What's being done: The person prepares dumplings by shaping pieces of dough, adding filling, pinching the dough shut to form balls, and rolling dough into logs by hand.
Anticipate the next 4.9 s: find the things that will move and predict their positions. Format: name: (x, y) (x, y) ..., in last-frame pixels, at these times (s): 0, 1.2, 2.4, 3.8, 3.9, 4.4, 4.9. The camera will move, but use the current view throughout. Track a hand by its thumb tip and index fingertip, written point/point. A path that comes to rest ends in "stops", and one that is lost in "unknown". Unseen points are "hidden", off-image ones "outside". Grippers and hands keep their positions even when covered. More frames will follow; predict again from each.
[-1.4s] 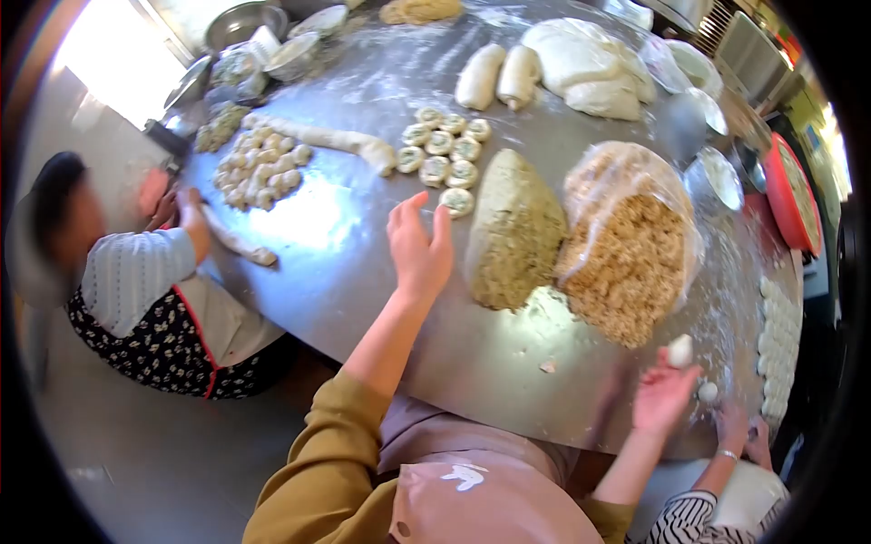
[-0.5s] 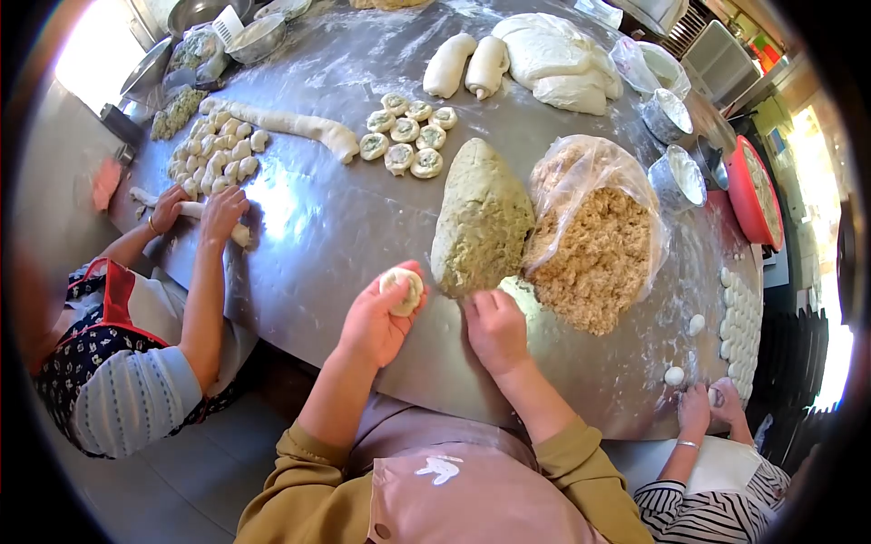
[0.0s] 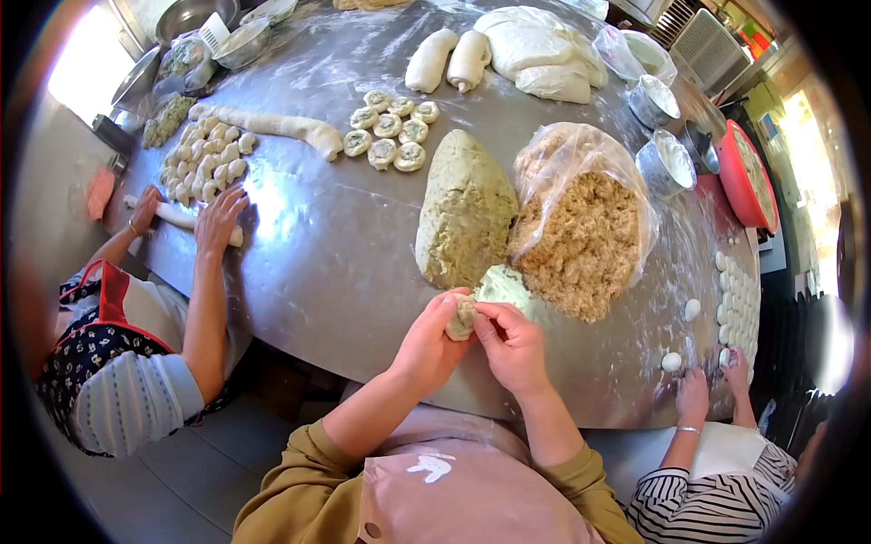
white dough dumpling: (461, 317) (529, 323) (546, 325) (521, 347) (510, 338) (466, 379) (455, 360)
left hand: (452, 299)/(469, 290) (538, 316)/(544, 305) (551, 326)/(554, 292) (539, 358)/(541, 349) (528, 354)/(534, 343) (495, 389)/(489, 393) (448, 293)/(453, 342)
right hand: (475, 320)/(476, 306) (550, 332)/(556, 314) (587, 318)/(567, 291) (534, 349)/(551, 306) (522, 353)/(542, 325) (558, 338)/(563, 333) (533, 358)/(560, 319)

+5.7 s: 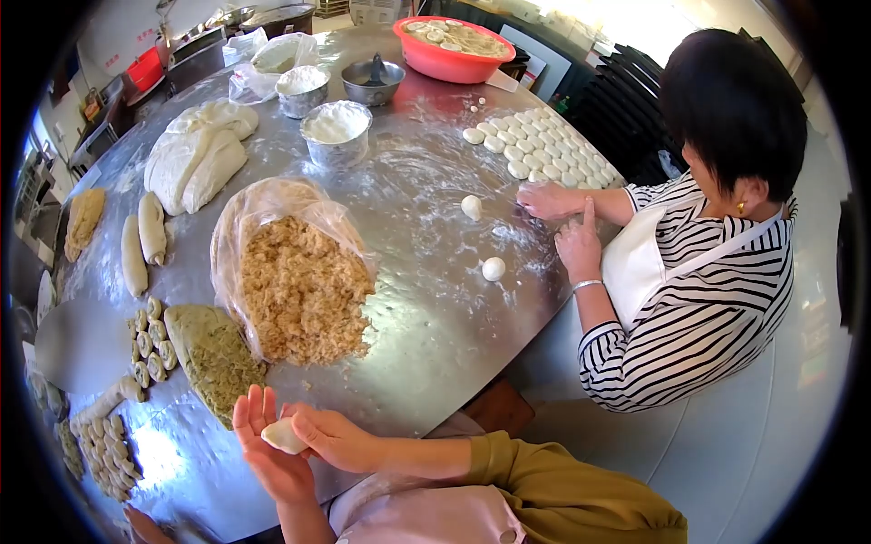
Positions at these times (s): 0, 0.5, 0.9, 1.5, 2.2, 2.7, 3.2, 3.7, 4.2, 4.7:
white dough dumpling: (284, 435) (385, 302) (440, 221) (440, 221) (440, 221) (440, 221) (440, 221) hidden hidden hidden
white dough dumpling: (142, 374) (142, 374) (142, 374) (141, 376) (184, 445) (210, 470) (248, 450) (269, 439) (297, 441) (303, 438)
left hand: (231, 450)/(252, 408) (185, 446)/(187, 423) (162, 414)/(153, 429) (149, 375)/(140, 375) (198, 439)/(185, 426) (210, 458)/(213, 442) (237, 438)/(250, 420) (272, 431)/(273, 412) (290, 429)/(294, 415) (307, 435)/(305, 416)
right hand: (292, 421)/(277, 424) (419, 303)/(366, 323) (379, 333)/(363, 336) (349, 357)/(346, 353) (228, 434)/(208, 420) (242, 429)/(227, 420) (258, 437)/(251, 431) (290, 419)/(280, 400) (341, 347)/(343, 335) (333, 327)/(337, 317)

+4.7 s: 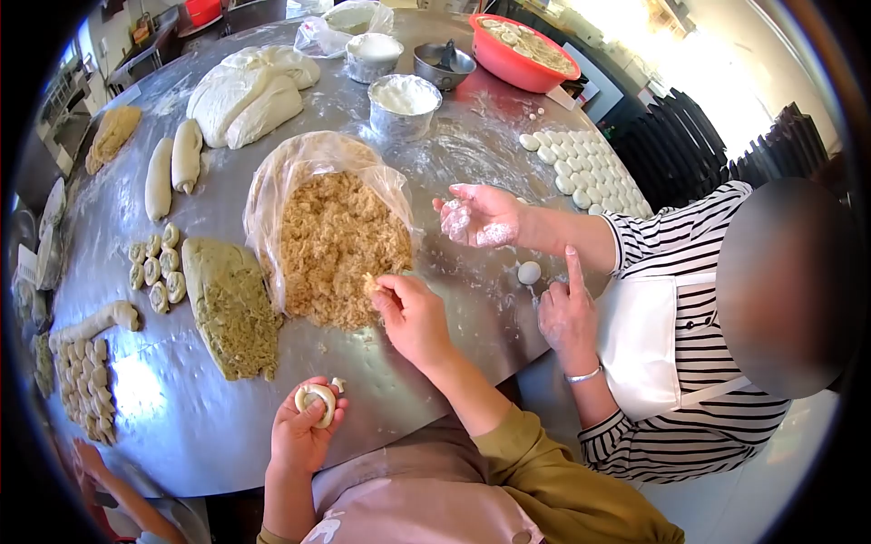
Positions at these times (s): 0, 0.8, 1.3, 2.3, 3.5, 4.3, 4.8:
white dough dumpling: (316, 404) (313, 375) (311, 363) (314, 375) (333, 375) hidden hidden
left hand: (317, 401)/(319, 381) (292, 360)/(308, 346) (299, 358)/(308, 337) (281, 371)/(300, 350) (293, 406)/(299, 357) (369, 432)/(339, 371) (323, 401)/(316, 392)
right hand: (375, 294)/(381, 285) (326, 336)/(323, 329) (320, 364)/(312, 355) (307, 394)/(301, 338) (301, 389)/(288, 339) (298, 363)/(304, 317) (302, 409)/(298, 400)

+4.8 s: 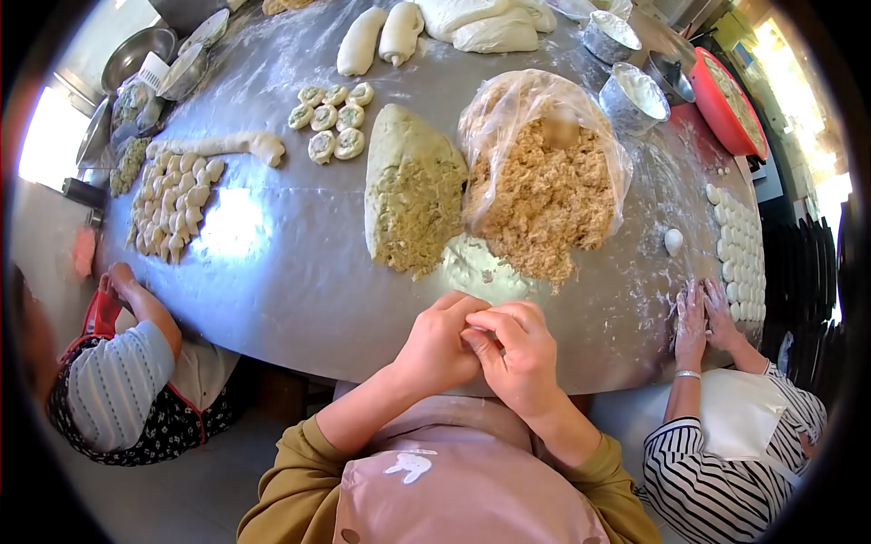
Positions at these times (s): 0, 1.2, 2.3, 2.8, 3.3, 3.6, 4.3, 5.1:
white dough dumpling: hidden (438, 338) (673, 240) stops
white dough dumpling: (321, 147) (321, 147) (301, 174) (331, 314) (386, 314) (420, 304) (394, 314) (422, 325)
left hand: (488, 332)/(489, 320) (404, 302)/(442, 278) (305, 175)/(296, 168) (327, 299)/(344, 287) (373, 301)/(391, 288) (420, 295)/(434, 283) (384, 303)/(404, 286) (417, 315)/(433, 297)
right hand: (470, 330)/(477, 321) (427, 332)/(416, 310) (534, 290)/(544, 274) (414, 284)/(426, 241) (426, 303)/(426, 294) (441, 313)/(444, 305) (432, 225)/(431, 199) (539, 272)/(551, 260)

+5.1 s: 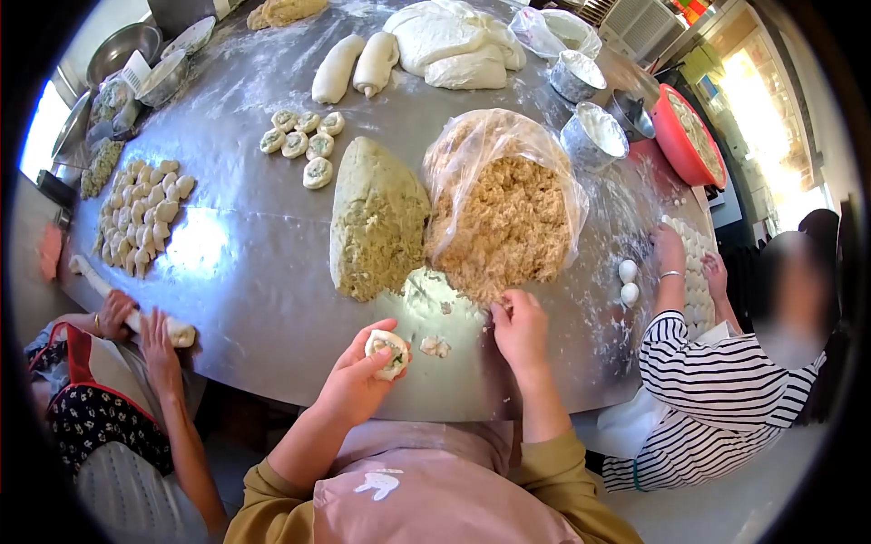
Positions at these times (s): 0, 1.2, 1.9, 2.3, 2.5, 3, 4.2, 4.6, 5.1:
white dough dumpling: (386, 354) (433, 332) (416, 325) (424, 334) (433, 330) (447, 343) (424, 354) (387, 383) (373, 348)
left hand: (382, 344)/(396, 327) (423, 314)/(443, 308) (416, 316)/(429, 304) (431, 326)/(446, 311) (434, 324)/(443, 297) (429, 360)/(451, 304) (422, 356)/(428, 336) (417, 383)/(413, 390) (331, 301)/(386, 326)
right hand: (496, 304)/(508, 292) (458, 319)/(457, 310) (472, 306)/(480, 288) (404, 360)/(427, 314) (459, 317)/(439, 301) (435, 324)/(415, 316) (414, 357)/(419, 339) (459, 337)/(464, 334) (410, 369)/(422, 323)

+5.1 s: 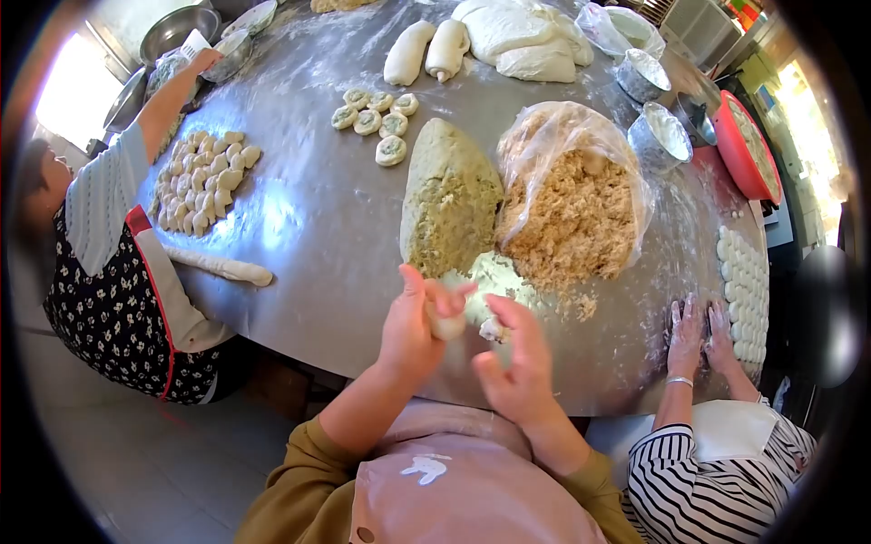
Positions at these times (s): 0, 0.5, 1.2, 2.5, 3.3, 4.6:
white dough dumpling: (445, 321) (477, 334) (694, 286) stops
white dough dumpling: (391, 151) (391, 151) (391, 151) (367, 183) (436, 315) (424, 311)
left hand: (403, 272)/(456, 303) (458, 297)/(490, 319) (370, 262)/(383, 239) (375, 185)/(359, 172) (435, 302)/(447, 292) (436, 312)/(442, 293)
right hand: (476, 348)/(494, 302) (478, 344)/(469, 312) (680, 332)/(645, 301) (543, 266)/(548, 261) (473, 260)/(475, 253) (442, 228)/(449, 197)

